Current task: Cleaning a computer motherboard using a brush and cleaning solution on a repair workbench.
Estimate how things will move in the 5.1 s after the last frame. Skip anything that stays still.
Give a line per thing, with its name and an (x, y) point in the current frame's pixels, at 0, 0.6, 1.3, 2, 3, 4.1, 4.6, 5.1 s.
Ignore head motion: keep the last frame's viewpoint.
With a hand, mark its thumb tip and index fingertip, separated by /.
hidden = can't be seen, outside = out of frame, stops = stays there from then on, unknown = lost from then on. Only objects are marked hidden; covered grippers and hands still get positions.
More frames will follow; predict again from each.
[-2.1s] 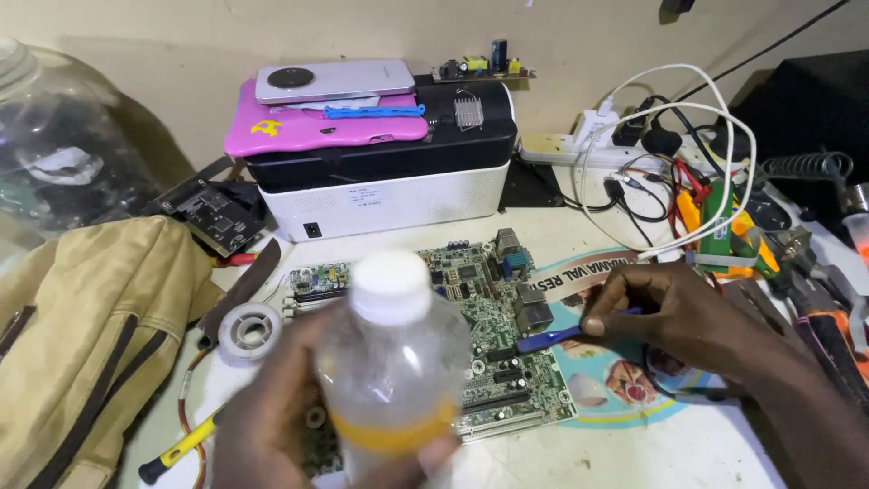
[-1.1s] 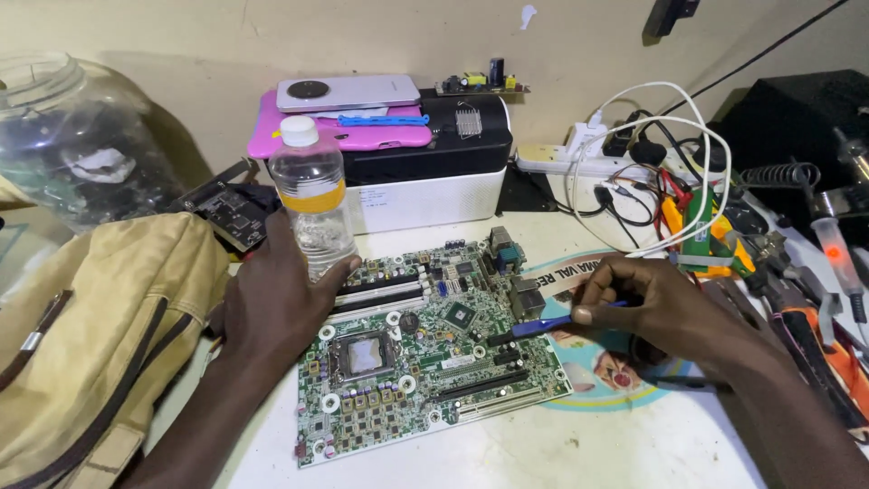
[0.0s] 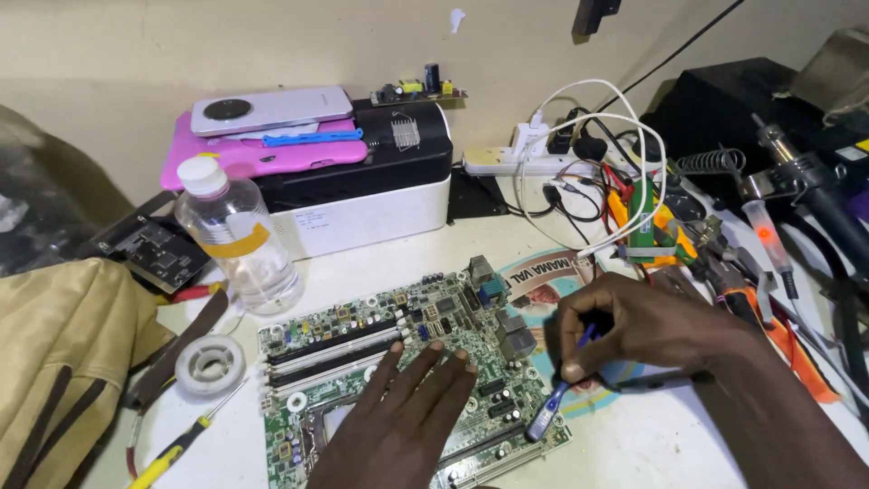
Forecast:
clear plastic bottle with yellow band: (240, 242) (240, 242) (240, 242) (240, 242) (240, 242) (250, 249) (267, 315) (249, 335)
blue toothbrush: (562, 387) (568, 391) (532, 292) (507, 295) (398, 306) (423, 276) (425, 269) (426, 267)
green computer motherboard: (414, 394) (413, 404) (416, 400) (431, 406) (442, 407) (448, 394) stops
spool of solder wire: (210, 365) (210, 365) (210, 365) (210, 365) (197, 394) hidden hidden hidden
left hand: (465, 431)/(472, 375) outside/(472, 381) (426, 415)/(392, 319) (440, 424)/(380, 342) (357, 429)/(311, 312) (279, 256)/(215, 210) (264, 354)/(294, 248) (211, 349)/(282, 275)
right hand: (563, 375)/(568, 369) (566, 375)/(574, 373) (557, 308)/(554, 287) (526, 316)/(521, 294) (412, 296)/(421, 295) (435, 275)/(449, 267) (438, 264)/(449, 268) (437, 262)/(450, 266)

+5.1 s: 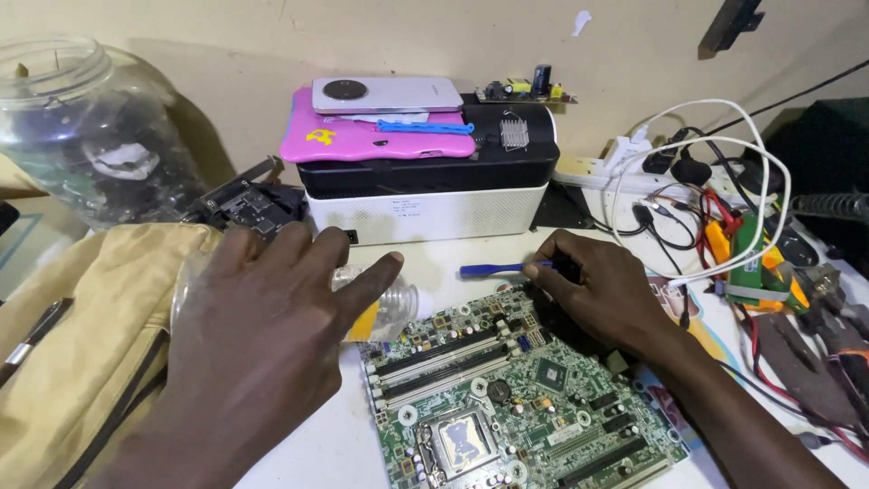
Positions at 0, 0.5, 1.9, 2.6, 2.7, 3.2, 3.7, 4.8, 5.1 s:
clear plastic bottle with yellow band: (346, 310) (331, 310) (387, 233) stops
blue toothbrush: (513, 268) (512, 266) (527, 289) (528, 274) (541, 270) (517, 324) (499, 333) (508, 378) (509, 372)
green computer motherboard: (517, 397) (517, 397) (528, 401) (522, 390) (526, 397) (531, 394) (532, 388) (553, 386) (552, 382)
left hand: (313, 318)/(386, 256) (315, 337)/(357, 265) (478, 377)/(447, 295) (477, 375)/(447, 299) (472, 379)/(445, 300) (463, 386)/(443, 298) (463, 383)/(441, 300) (440, 453)/(438, 354) (442, 452)/(438, 352)
right hand: (528, 265)/(536, 270) (529, 263)/(535, 269) (536, 276)/(546, 274) (539, 268)/(549, 268) (551, 261)/(561, 262) (523, 312)/(537, 314) (511, 324)/(527, 332) (533, 428)/(517, 391) (530, 426)/(514, 388)

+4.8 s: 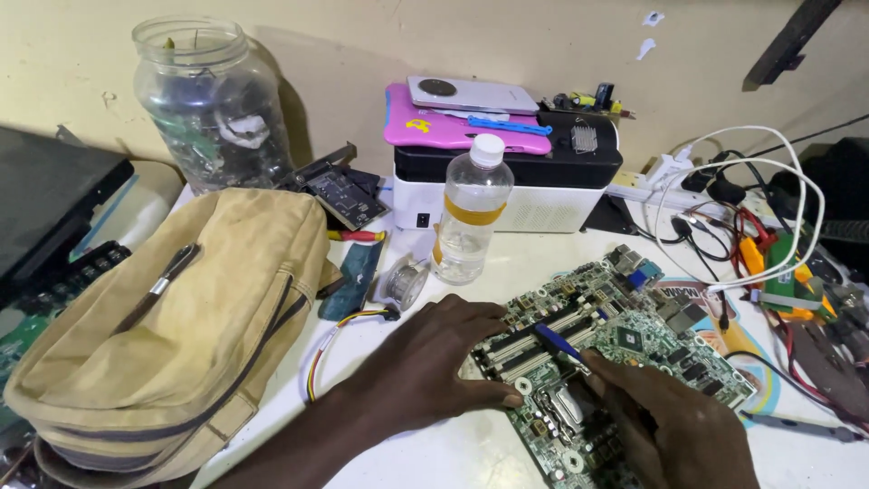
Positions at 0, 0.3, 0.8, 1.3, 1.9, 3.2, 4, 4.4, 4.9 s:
blue toothbrush: (570, 350) (572, 345) (542, 373) (573, 373) (572, 373) (539, 347) (533, 328) (542, 311) (558, 294)
green computer motherboard: (604, 367) (603, 362) (606, 362) (609, 357) (610, 353) (605, 357) (605, 350) (606, 348) (604, 356)
left hand: (516, 406)/(509, 323) (518, 406)/(508, 322) (519, 407)/(510, 322) (519, 408)/(508, 324) (520, 401)/(509, 324) (517, 402)/(509, 323) (516, 399)/(498, 290) (518, 398)/(495, 283) (509, 383)/(476, 268)
right hand: (593, 396)/(580, 363) (591, 394)/(576, 360) (580, 413)/(562, 375) (601, 424)/(583, 382) (599, 402)/(596, 396) (582, 392)/(568, 360) (570, 358)/(550, 328) (568, 346)/(548, 315) (595, 292)/(572, 284)

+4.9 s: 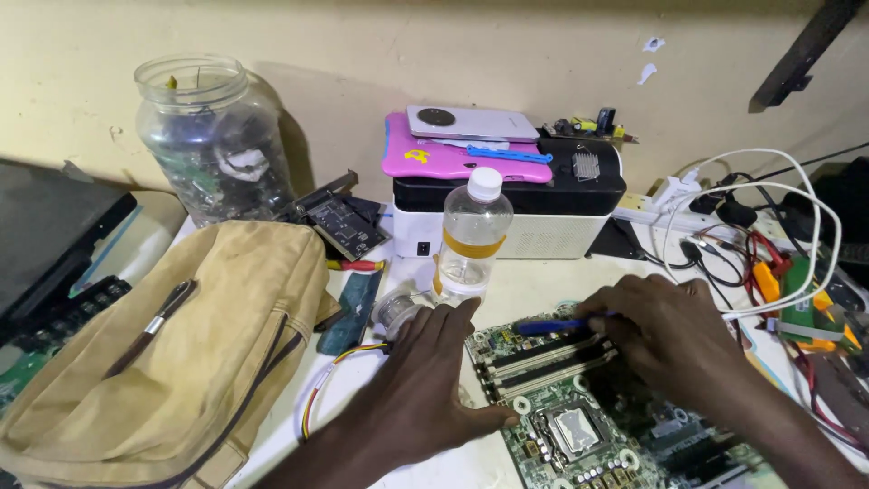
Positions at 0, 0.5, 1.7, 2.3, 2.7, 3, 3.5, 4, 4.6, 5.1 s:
clear plastic bottle with yellow band: (472, 242) (472, 242) (445, 241) (380, 312) (360, 309) (356, 307) (394, 278) (436, 248) stops
blue toothbrush: (563, 325) (513, 317) (668, 206) (694, 190) (685, 197) (681, 199) (670, 207) (550, 304) (528, 330) (538, 322)
green computer motherboard: (611, 397) (596, 383) (612, 398) (612, 398) (612, 398) (612, 398) (612, 398) (612, 398) (607, 396) (603, 400)
left hand: (513, 422)/(478, 300) (509, 418)/(476, 311) (473, 268)/(440, 192) (353, 335)/(403, 271) (368, 351)/(377, 283) (353, 346)/(370, 280) (367, 313)/(417, 219) (474, 261)/(432, 204) (513, 407)/(479, 299) (507, 406)/(476, 306)
right hand: (601, 324)/(578, 314) (526, 311)/(533, 315) (687, 207)/(700, 207) (712, 187)/(729, 184) (699, 191)/(720, 191) (694, 193)/(717, 193) (688, 205)/(703, 203) (564, 299)/(579, 297) (536, 321)/(547, 323) (540, 316)/(558, 322)

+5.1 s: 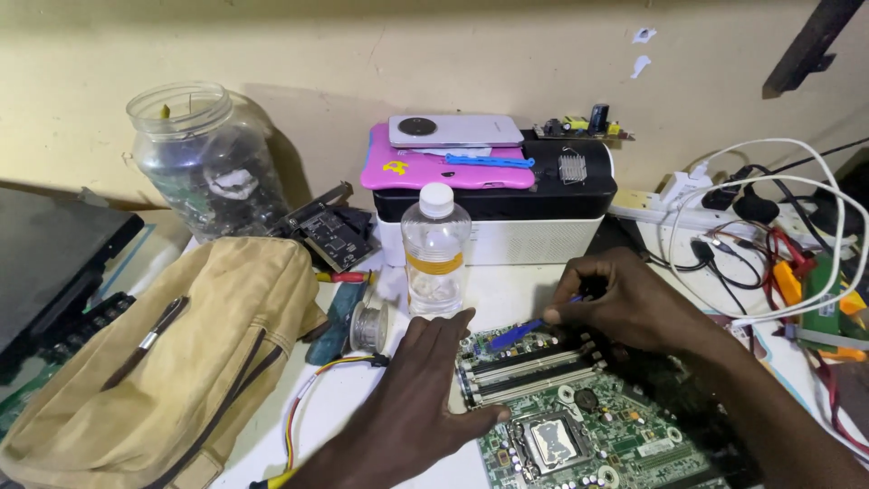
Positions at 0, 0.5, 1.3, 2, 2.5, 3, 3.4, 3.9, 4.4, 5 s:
blue toothbrush: (535, 325) (515, 320) (529, 330) (607, 305) (646, 268) (614, 302) (661, 293) (671, 288) (662, 303) (666, 303)
green computer motherboard: (597, 406) (598, 407) (602, 409) (610, 410) (616, 411) (617, 409) (616, 406) (615, 407) stops
left hand: (504, 412)/(472, 309) (503, 409)/(465, 305) (503, 404)/(474, 305) (504, 402)/(483, 325) stops
right hand: (537, 318)/(555, 324) (532, 309)/(542, 315) (538, 317)/(552, 323) (613, 299)/(627, 306) (663, 276)/(665, 272) (634, 292)/(646, 294) (671, 289)/(684, 290) (682, 279)/(698, 282) (676, 290)/(691, 293) (679, 286)/(692, 286)

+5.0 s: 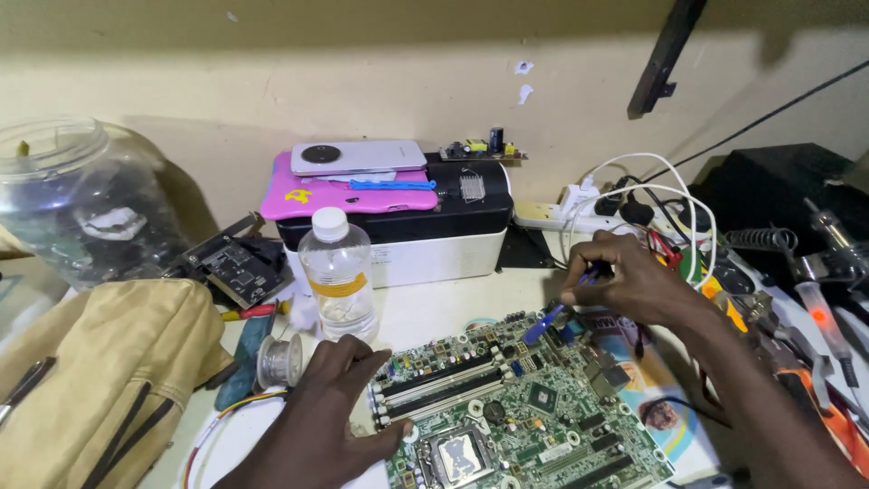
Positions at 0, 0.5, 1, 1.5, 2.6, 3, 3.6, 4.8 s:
clear plastic bottle with yellow band: (338, 281) (338, 281) (338, 281) (338, 281) (389, 331) (381, 321) (386, 319) (346, 265)
blue toothbrush: (558, 310) (575, 284) (552, 307) (558, 329) (572, 272) (572, 272) (571, 272) (544, 293)
green computer motherboard: (509, 414) (500, 420) (484, 425) (477, 424) (462, 418) stops
left hand: (406, 427)/(392, 352) (395, 430)/(382, 359) (343, 336)/(301, 347) (380, 292)/(302, 238) (371, 338)/(446, 292) (361, 334)/(434, 294) (358, 336)/(435, 293) (457, 349)/(434, 299)
right hand: (568, 292)/(578, 291) (582, 274)/(595, 276) (560, 345)/(530, 306) (551, 359)/(526, 313) (562, 285)/(540, 294) (562, 285)/(538, 298) (559, 285)/(539, 294) (552, 283)/(573, 296)

